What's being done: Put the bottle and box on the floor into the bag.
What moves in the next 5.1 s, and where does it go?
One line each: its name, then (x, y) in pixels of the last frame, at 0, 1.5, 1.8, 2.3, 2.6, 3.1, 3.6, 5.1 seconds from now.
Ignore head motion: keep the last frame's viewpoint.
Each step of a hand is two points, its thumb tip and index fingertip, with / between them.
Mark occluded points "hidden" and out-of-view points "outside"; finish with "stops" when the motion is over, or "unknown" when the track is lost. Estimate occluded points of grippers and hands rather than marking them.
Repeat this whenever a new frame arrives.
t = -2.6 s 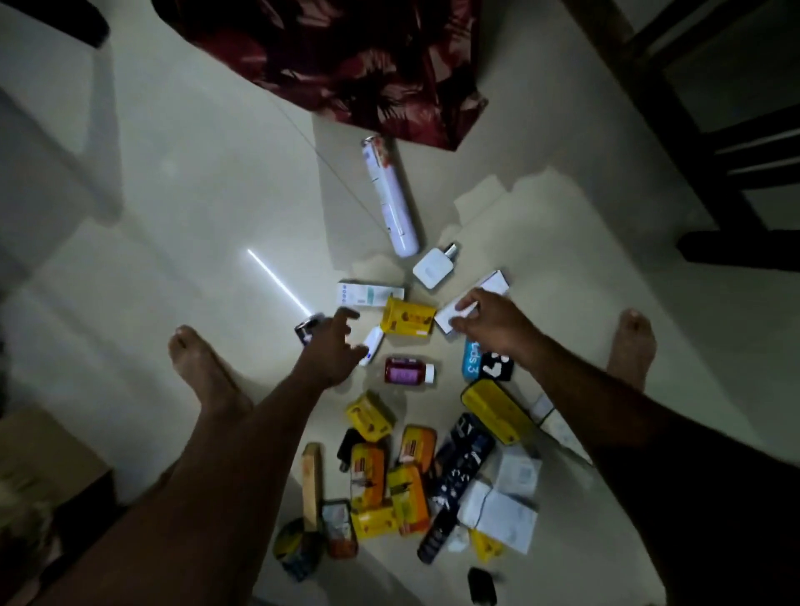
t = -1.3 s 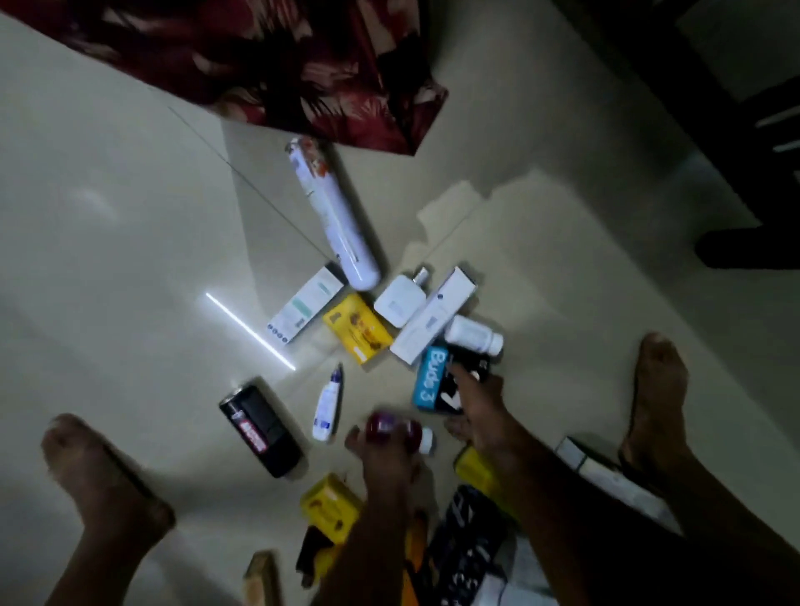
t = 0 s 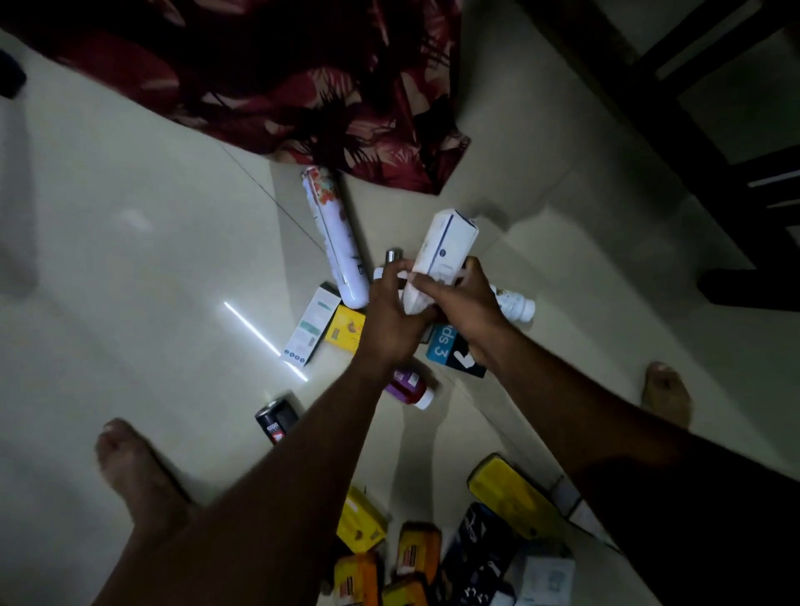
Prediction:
long white and blue carton: (439, 259) outside hidden hidden hidden hidden hidden hidden
black spray can: (279, 421) (279, 421) (279, 421) (285, 446) (288, 438) (293, 415) (313, 309) outside
white square perfume bottle: (390, 269) (390, 269) (390, 269) (390, 269) (382, 283) (384, 300) (388, 310) outside
red floral tote bag: (288, 81) (375, 41) (344, 90) stops
right hand: (406, 277)/(439, 266) (228, 84)/(247, 91) (214, 97)/(238, 67) (373, 376)/(384, 356) (377, 289)/(408, 255) (403, 300)/(412, 263) (385, 346)/(391, 287) outside

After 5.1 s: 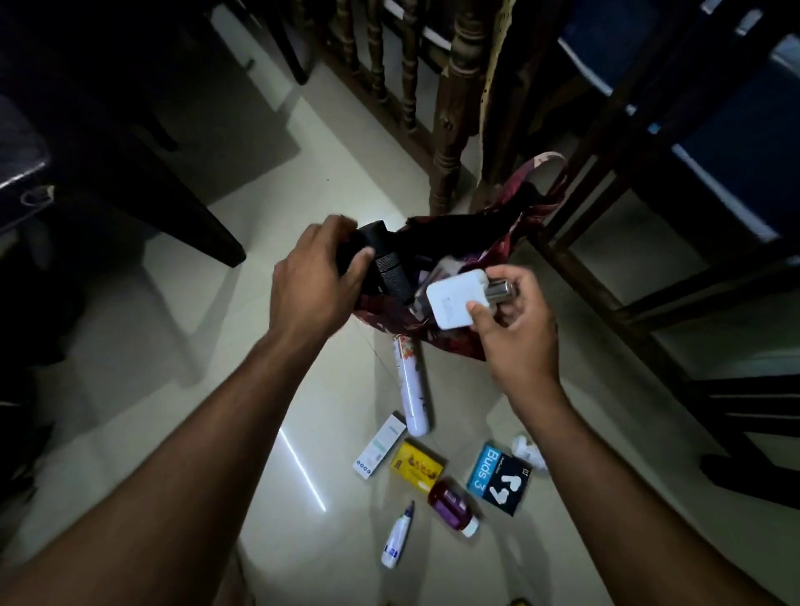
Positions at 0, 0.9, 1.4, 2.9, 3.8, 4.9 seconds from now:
white square perfume bottle: (461, 299) (440, 260) (449, 258) hidden hidden hidden
tall white air freshener can: (410, 384) (410, 384) (410, 384) (399, 380) (557, 282) (424, 261)
white and mint green carton: (379, 445) (379, 445) (379, 445) (389, 436) (464, 293) (469, 314)
red floral tote bag: (450, 269) (437, 280) (437, 281) (423, 290) stops
left hand: (369, 248)/(352, 226) (367, 308)/(372, 295) (377, 296)/(382, 282) (387, 451)/(376, 426) (457, 322)/(450, 281) (469, 342)/(457, 312)
right hand: (473, 306)/(485, 278) (445, 260)/(454, 242) (453, 241)/(464, 237) (395, 414)/(420, 387) (596, 309)/(607, 288) (487, 345)/(510, 296)

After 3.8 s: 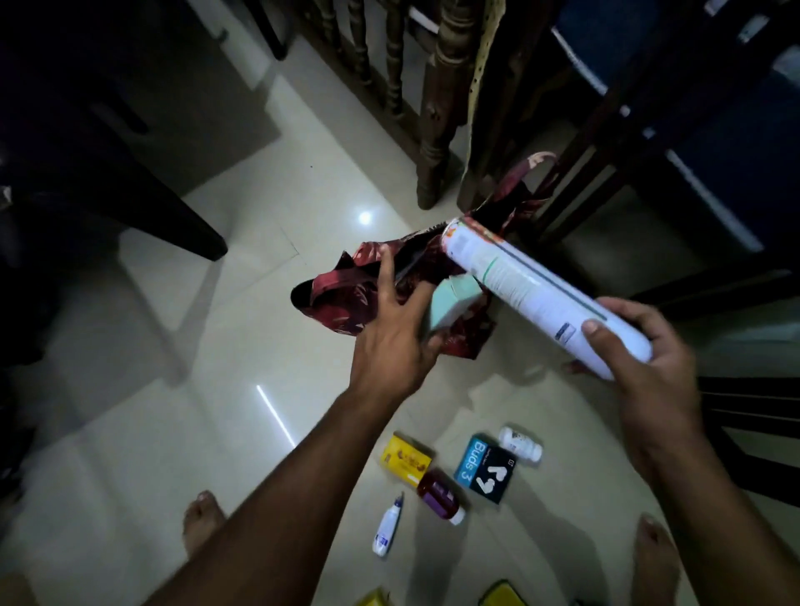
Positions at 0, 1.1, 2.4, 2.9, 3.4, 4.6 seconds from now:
tall white air freshener can: (545, 297) (410, 269) (410, 269) hidden hidden hidden
white and mint green carton: (451, 302) (460, 322) (442, 220) (439, 271) hidden hidden
red floral tote bag: (406, 285) (406, 285) (416, 288) (421, 288) (398, 299) (398, 299)
left hand: (444, 334)/(437, 293) (456, 354)/(444, 322) (392, 334)/(417, 318) (387, 331)/(413, 298) (438, 452)/(444, 413) (460, 493)/(429, 477)
right hand: (584, 329)/(595, 307) (474, 359)/(497, 308) (440, 207)/(463, 198) (466, 229)/(495, 222) (543, 418)/(549, 416) (507, 461)/(512, 428)

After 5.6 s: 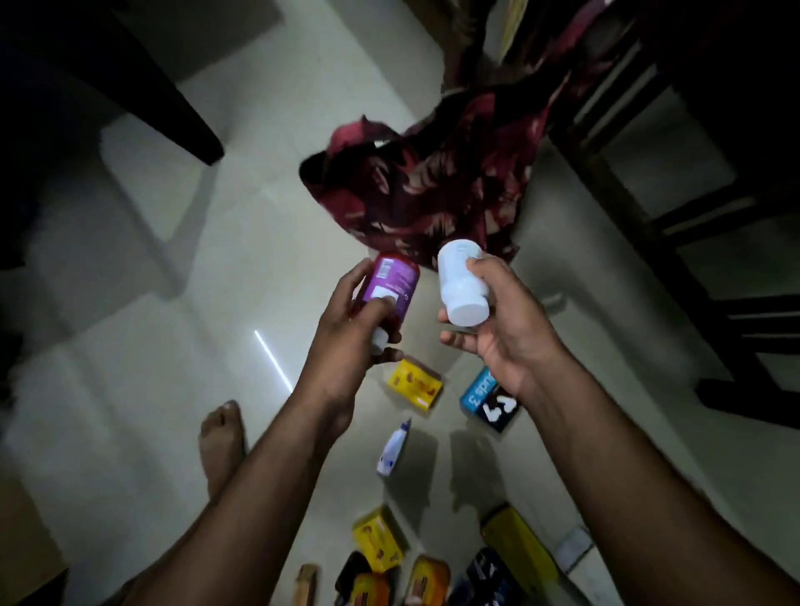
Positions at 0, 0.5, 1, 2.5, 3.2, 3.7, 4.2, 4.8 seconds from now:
white pill bottle: (464, 282) (425, 88) hidden hidden hidden hidden hidden hidden
red bottle with purple label: (388, 297) (351, 286) (355, 280) (536, 73) (501, 80) (502, 76) (472, 76) hidden
left hand: (387, 298)/(380, 260) (360, 288)/(339, 266) (359, 282)/(338, 260) (429, 295)/(410, 241) (436, 333)/(429, 290) (434, 323)/(425, 282) (431, 294)/(422, 253) (426, 320)/(423, 293)
right hand: (465, 266)/(456, 257) (424, 116)/(429, 60) (435, 179)/(433, 159) (529, 102)/(553, 38) (493, 89)/(515, 44) (501, 66)/(530, 49) (484, 56)/(507, 36) (525, 207)/(528, 209)

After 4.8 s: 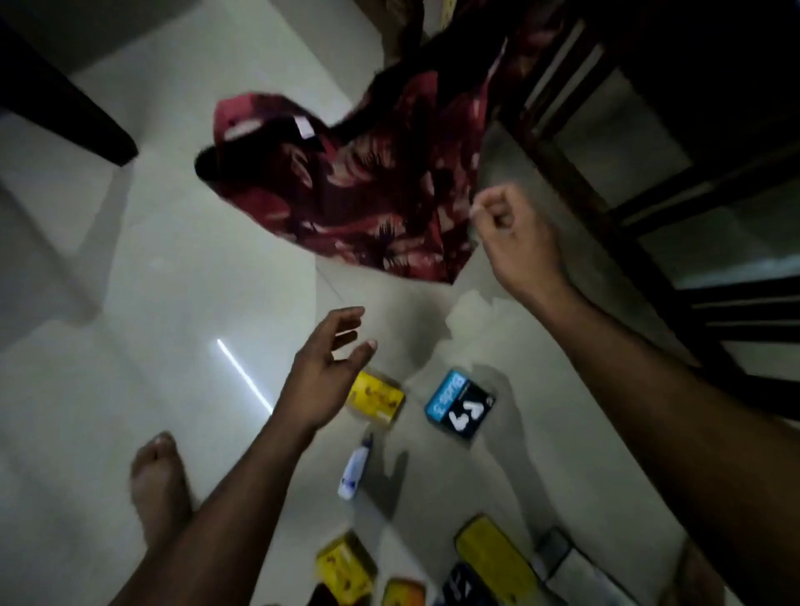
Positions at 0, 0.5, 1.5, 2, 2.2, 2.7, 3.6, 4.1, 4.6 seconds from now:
yellow soap box: (375, 396) (380, 403) (446, 239) (426, 100) (378, 168) outside stops
red floral tote bag: (369, 175) (369, 175) (369, 175) (388, 192) (386, 185) (395, 173) (393, 188) (385, 192) (415, 170)
left hand: (371, 342)/(366, 310) (404, 430)/(360, 372) (326, 193)/(209, 52) (338, 284)/(360, 250) (341, 267)/(361, 234) (361, 267)/(362, 230) (398, 83)/(389, 55) (327, 139)/(315, 122) (365, 97)/(349, 66)
right hand: (474, 207)/(477, 209) (442, 429)/(450, 385) (456, 224)/(449, 233) (406, 91)/(425, 70) (368, 89)/(402, 99) (466, 288)/(451, 202) (489, 192)/(492, 218) (474, 168)/(511, 173) (556, 171)/(549, 202)

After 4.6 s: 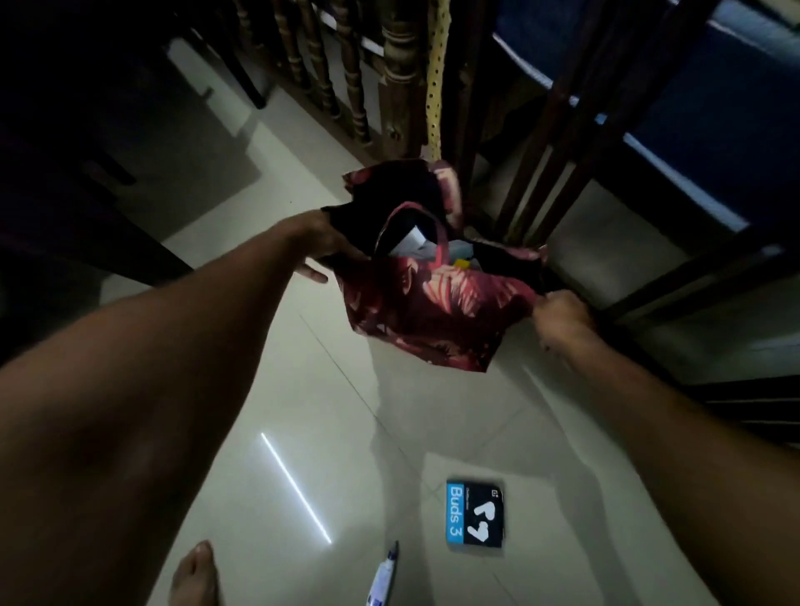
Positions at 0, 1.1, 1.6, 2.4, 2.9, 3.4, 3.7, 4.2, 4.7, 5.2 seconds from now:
black box with white label: outside outside outside outside (588, 562) (611, 530) (611, 464) (494, 197) (462, 261) hidden
red floral tote bag: (428, 281) (417, 301) (417, 301) (417, 301) (417, 301) (417, 301) (417, 301) (417, 301) (436, 288) (435, 273)
left hand: (366, 262)/(355, 239) (401, 393)/(382, 366) outside/(423, 568) (511, 569)/(483, 513) (552, 568)/(544, 512) (571, 545)/(571, 528) (542, 484)/(562, 477) (463, 153)/(437, 228) (458, 177)/(425, 192) (681, 333)/(581, 301)
right hand: (528, 296)/(529, 319) (477, 369)/(488, 316) outside (581, 603)/outside (590, 580)/(617, 574) (641, 508)/(664, 503) (619, 440)/(666, 410) (530, 240)/(516, 251) (514, 260)/(514, 240) (740, 416)/(662, 366)

